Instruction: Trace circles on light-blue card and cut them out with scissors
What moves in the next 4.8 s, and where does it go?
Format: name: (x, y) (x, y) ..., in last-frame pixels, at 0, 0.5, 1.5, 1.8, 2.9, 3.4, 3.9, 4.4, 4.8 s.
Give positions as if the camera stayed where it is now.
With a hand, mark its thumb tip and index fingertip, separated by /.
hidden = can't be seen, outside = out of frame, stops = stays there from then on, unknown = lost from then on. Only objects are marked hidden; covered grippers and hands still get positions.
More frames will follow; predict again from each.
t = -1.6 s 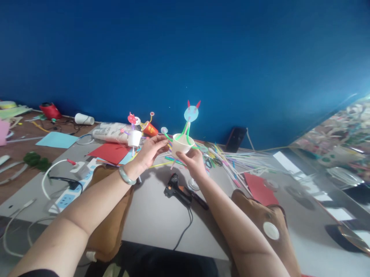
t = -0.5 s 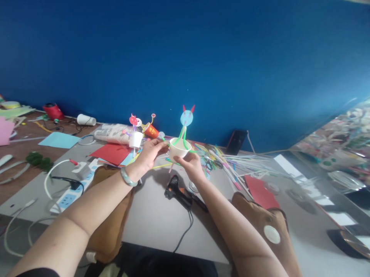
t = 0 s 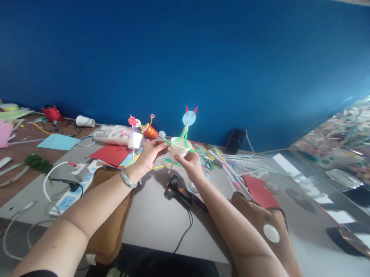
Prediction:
paper cup puppet with light-blue horned head: (181, 144) (183, 143) (183, 143) (182, 144) (168, 143) (170, 147) stops
left hand: (169, 142)/(167, 143) (170, 149)/(170, 146) (173, 148)/(170, 151) (175, 152)/(173, 145) (172, 147)/(172, 138) (174, 153)/(174, 144) (176, 157)/(176, 144) (176, 158)/(177, 150) (176, 154)/(178, 144)
right hand: (174, 155)/(174, 153) (175, 154)/(175, 151) (175, 153)/(175, 151) (174, 154)/(174, 151) (179, 151)/(180, 150) (181, 149)/(183, 156) (182, 149)/(183, 155) stops

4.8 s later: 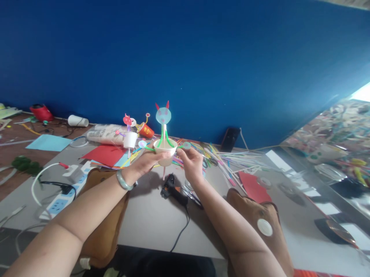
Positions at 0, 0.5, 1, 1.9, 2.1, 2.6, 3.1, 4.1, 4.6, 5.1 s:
paper cup puppet with light-blue horned head: (165, 146) (166, 147) (166, 147) (165, 146) (164, 145) (167, 146) (166, 146) (172, 154) (174, 159) (173, 159)
left hand: (172, 152)/(173, 142) (172, 155)/(173, 141) (171, 155)/(173, 143) (171, 153)/(174, 143) (169, 152)/(173, 146) (168, 152)/(172, 142) (166, 147)/(168, 136) (176, 160)/(179, 155) (179, 169)/(181, 157) (180, 166)/(183, 158)
right hand: (177, 149)/(177, 152) (176, 148)/(177, 151) (177, 149)/(178, 152) (177, 150)/(177, 154) (172, 154)/(175, 152) (164, 159)/(168, 155) (163, 159)/(168, 156) (185, 143)/(182, 144) (179, 150)/(181, 154) (177, 151)/(181, 157)

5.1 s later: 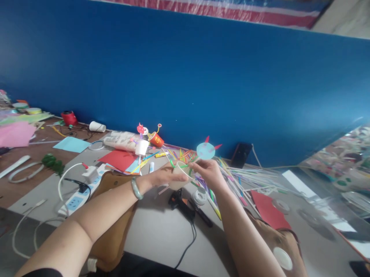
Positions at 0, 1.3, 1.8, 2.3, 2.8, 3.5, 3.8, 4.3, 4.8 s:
left hand: (190, 178)/(192, 170) (190, 172)/(190, 162) (186, 163)/(190, 155) (181, 157)/(187, 157) (182, 158)/(188, 159) (188, 174)/(189, 159) (188, 176)/(189, 163) (187, 173)/(188, 160) (188, 172)/(188, 165)
right hand: (188, 162)/(190, 169) (191, 158)/(194, 166) (194, 155)/(197, 165) (193, 156)/(195, 165) (190, 158)/(192, 165) (191, 158)/(193, 164) (190, 158)/(193, 165) (191, 158)/(191, 161) (197, 154)/(191, 160)

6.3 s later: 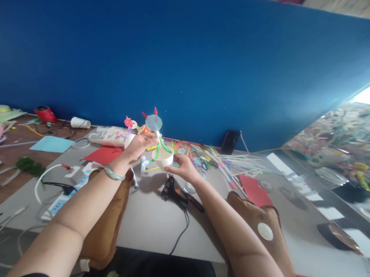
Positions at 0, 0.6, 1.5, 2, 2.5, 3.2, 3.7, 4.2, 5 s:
paper cup puppet with light-blue horned head: (163, 155) (162, 156) (181, 139) (175, 143) (172, 144) (171, 146) (170, 146) (172, 145) (167, 149)
left hand: (160, 139)/(162, 138) (161, 138)/(163, 140) (164, 146)/(162, 144) (175, 165)/(172, 161) (170, 161)/(167, 158) (168, 163)/(166, 164) (171, 163)/(168, 167) (169, 163)/(170, 158) (169, 156)/(170, 153)
right hand: (163, 168)/(164, 160) (161, 169)/(163, 161) (178, 152)/(179, 146) (173, 155)/(174, 149) (169, 157)/(171, 151) (167, 158)/(169, 153) (167, 159)/(169, 152) (169, 157)/(170, 151) (164, 163)/(165, 155)

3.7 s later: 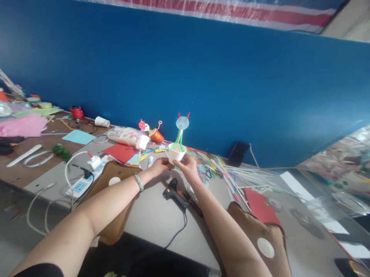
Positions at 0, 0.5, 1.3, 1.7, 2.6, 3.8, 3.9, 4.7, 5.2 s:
paper cup puppet with light-blue horned head: (177, 149) (179, 148) (173, 152) (171, 150) (172, 155) (173, 154) (173, 154) (177, 154) (176, 153)
left hand: (176, 165)/(173, 169) (174, 164)/(176, 161) (175, 157)/(176, 156) (173, 155)/(174, 150) (174, 160)/(174, 153) (175, 162)/(176, 151) (175, 162)/(176, 151) (170, 152)/(174, 158) (168, 151)/(172, 154)
right hand: (172, 160)/(175, 155) (174, 159)/(177, 155) (170, 163)/(171, 157) (178, 157)/(179, 154) (179, 156)/(181, 159) (177, 160)/(181, 149) (177, 160)/(182, 148) (179, 156)/(190, 144) (178, 157)/(190, 144)

